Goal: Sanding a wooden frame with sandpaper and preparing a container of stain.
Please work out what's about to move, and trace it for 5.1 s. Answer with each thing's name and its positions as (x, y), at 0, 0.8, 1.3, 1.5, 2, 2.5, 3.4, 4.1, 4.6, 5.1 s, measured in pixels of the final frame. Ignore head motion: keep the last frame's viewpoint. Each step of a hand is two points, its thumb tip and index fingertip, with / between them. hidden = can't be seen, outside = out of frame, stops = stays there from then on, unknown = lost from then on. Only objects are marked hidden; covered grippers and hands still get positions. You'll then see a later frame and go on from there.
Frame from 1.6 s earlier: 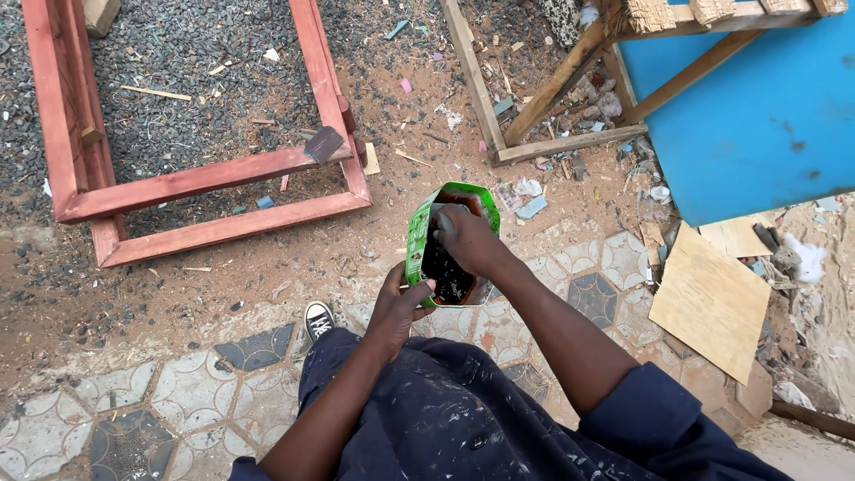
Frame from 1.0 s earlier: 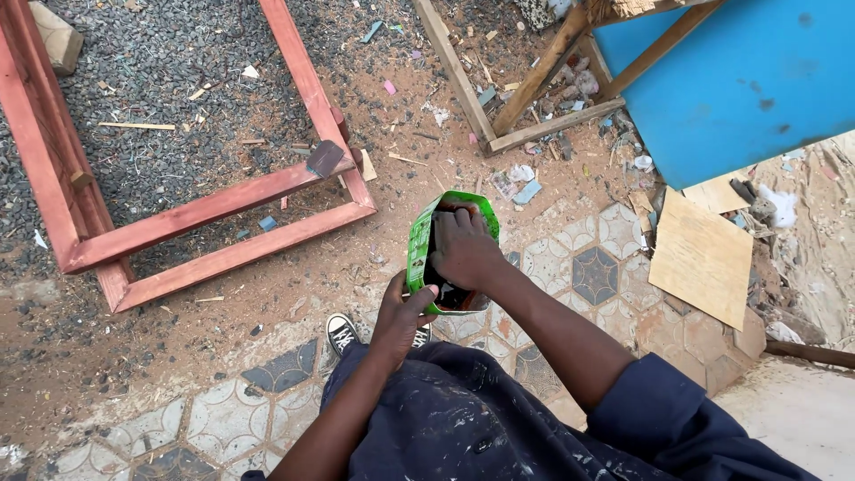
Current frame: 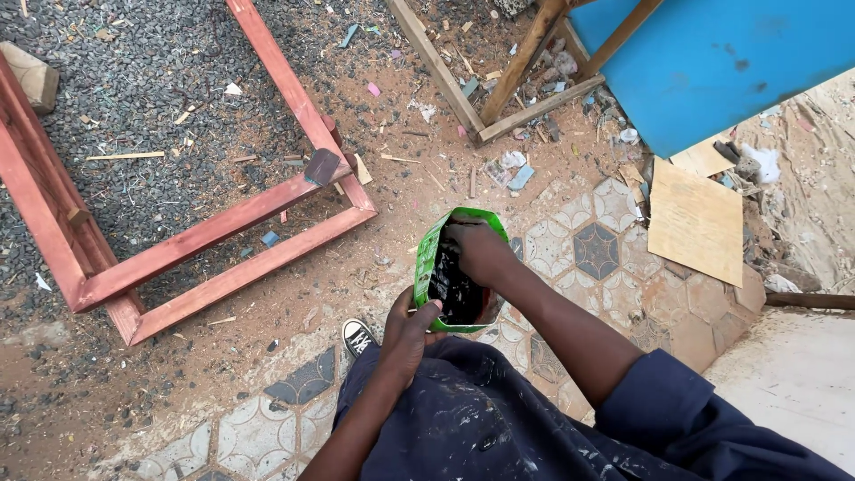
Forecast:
green cut-open stain container: (460, 270) (458, 268) (450, 264) (448, 261) (440, 260) (440, 261) (435, 263) (445, 274) (438, 260) (426, 256)
dark stain-soaked sponge: (454, 240) (455, 242) (448, 252) (451, 247) (437, 236) (433, 239) (424, 251) (442, 248) (425, 251) (417, 237)
left hand: (443, 299)/(427, 282) (435, 306)/(420, 278) (434, 296)/(417, 275) (434, 293)/(417, 275) (428, 294)/(408, 275) (426, 295)/(402, 277) (420, 297)/(397, 279) (423, 315)/(406, 288) (417, 296)/(405, 276) (414, 291)/(393, 273)
right hand: (460, 248)/(450, 236) (445, 281)/(447, 254) (445, 241)/(442, 216) (431, 227)/(433, 229) (432, 245)/(426, 227) (427, 250)/(428, 230) (433, 271)/(430, 235) (444, 262)/(440, 250) (426, 271)/(429, 233) (414, 241)/(418, 231)

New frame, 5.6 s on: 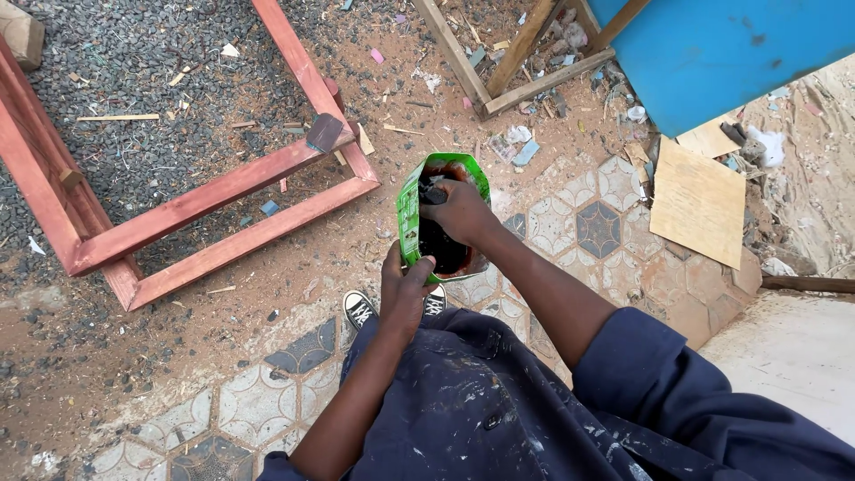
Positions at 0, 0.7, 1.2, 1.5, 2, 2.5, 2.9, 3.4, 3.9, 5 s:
green cut-open stain container: (444, 218) (447, 224) (439, 227) (446, 228) (453, 236) (454, 224) (469, 240) (461, 234) (450, 224) (442, 223)
dark stain-soaked sponge: (433, 195) (438, 197) (429, 208) (442, 203) (447, 212) (444, 207) (446, 212) (448, 218) (441, 205) (433, 201)
left hand: (433, 254)/(403, 238) (436, 260)/(405, 244) (424, 264)/(399, 245) (422, 272)/(402, 243) (437, 264)/(424, 248) (434, 256)/(416, 238) (444, 277)/(428, 249) (436, 265)/(422, 242) (431, 253)/(417, 236) (419, 260)/(403, 239)
right hand: (419, 203)/(425, 196) (435, 202)/(436, 208) (437, 232)/(439, 199) (442, 238)/(437, 223) (450, 234)/(454, 216) (456, 216)/(445, 196) (472, 211)/(473, 210) (448, 243)/(445, 206) (432, 221)/(437, 201) (422, 212)/(433, 226)

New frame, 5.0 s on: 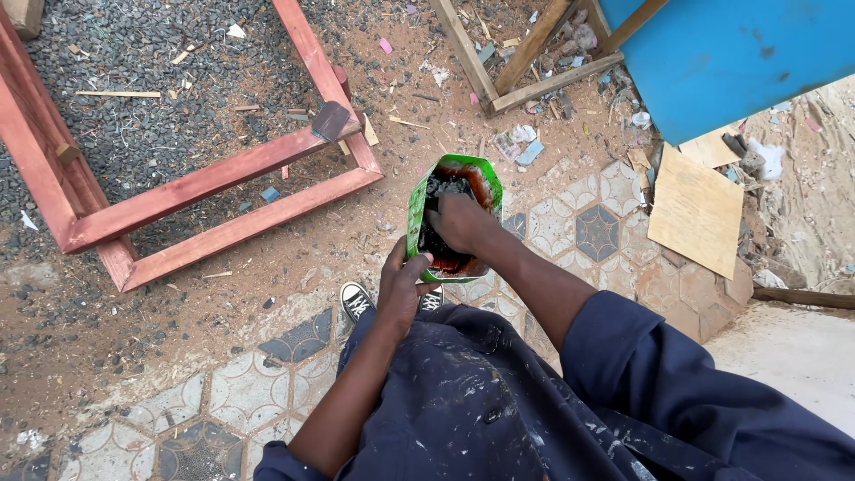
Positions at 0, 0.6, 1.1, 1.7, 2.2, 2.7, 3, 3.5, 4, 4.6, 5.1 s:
green cut-open stain container: (454, 219) (453, 222) (456, 222) (443, 222) (460, 231) (459, 228) (450, 217) (448, 217) (443, 209) (447, 201) (478, 165)
dark stain-soaked sponge: (444, 196) (445, 194) (446, 194) (434, 202) (453, 204) (446, 208) (446, 205) (442, 199) (433, 185) (438, 177) (468, 142)
left hand: (429, 255)/(412, 233) (431, 257)/(412, 235) (433, 257)/(412, 237) (425, 255)/(402, 235) (438, 269)/(417, 242) (439, 262)/(416, 241) (435, 247)/(409, 232) (432, 247)/(404, 232) (428, 240)/(400, 225) (431, 230)/(404, 216) (473, 190)/(443, 182)
right hand: (432, 206)/(442, 221) (431, 206)/(443, 227) (437, 202)/(445, 223) (438, 230)/(444, 179) (451, 232)/(453, 224) (452, 223)/(452, 188) (456, 193)/(450, 186) (433, 208)/(434, 192) (429, 194)/(426, 179) (434, 180)/(437, 186) (457, 161)/(455, 148)

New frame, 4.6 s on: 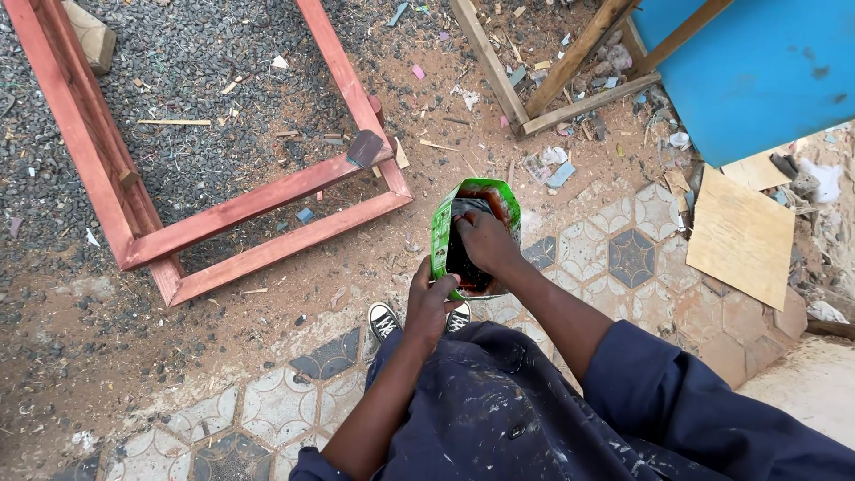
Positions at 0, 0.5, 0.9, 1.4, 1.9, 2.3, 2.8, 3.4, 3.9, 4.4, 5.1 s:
green cut-open stain container: (476, 239) (508, 202) (562, 137) (550, 56) (504, 24) (484, 69) (466, 111) (446, 142) stops
dark stain-soaked sponge: (468, 214) (497, 179) (545, 115) (537, 41) (495, 24) (487, 45) (464, 113) (444, 139) (443, 138) (442, 142) (448, 143)
left hand: (459, 272)/(433, 253) (502, 232)/(472, 219) (568, 169)/(544, 160) (550, 79)/(539, 75) (509, 39)/(480, 44) (500, 78)/(471, 91) (471, 123)/(459, 117) (445, 152)/(431, 150) (462, 158)/(452, 170) (458, 158)/(457, 162) (460, 157)/(461, 161)
right hand: (463, 218)/(466, 222) (487, 198)/(485, 184) (538, 119)/(538, 135) (532, 24)/(530, 41) (501, 43)/(493, 17) (491, 51)/(477, 41) (470, 120)/(462, 114) (450, 146)/(449, 133) (448, 142)/(448, 132) (444, 146)/(445, 141) (449, 153)/(454, 145)

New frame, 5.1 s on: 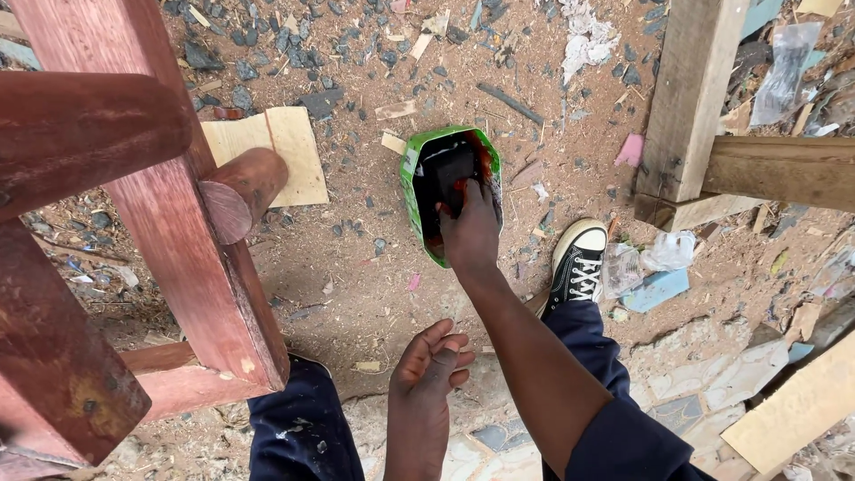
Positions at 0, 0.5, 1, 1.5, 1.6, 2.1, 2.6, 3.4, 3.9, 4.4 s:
dark stain-soaked sponge: (450, 175) (447, 184) (448, 193) (445, 210) (447, 213) (459, 222) (452, 206) (457, 201) (451, 201) (454, 223)
left hand: (450, 344)/(451, 322) (468, 344)/(467, 323) (471, 337)/(470, 315) (463, 323)/(473, 315) (463, 324)/(474, 316) (455, 324)/(467, 316) (449, 324)/(464, 315) (449, 322)/(463, 317) (467, 329)/(477, 321) (487, 361)/(496, 346)
right hand: (441, 208)/(464, 184) (446, 221)/(470, 189) (440, 227)/(479, 187) (463, 231)/(458, 190) (466, 219)/(462, 199) (465, 202)/(448, 194) (468, 163)/(447, 168) (435, 183)/(441, 177) (454, 168)/(469, 199) (444, 245)/(450, 200)

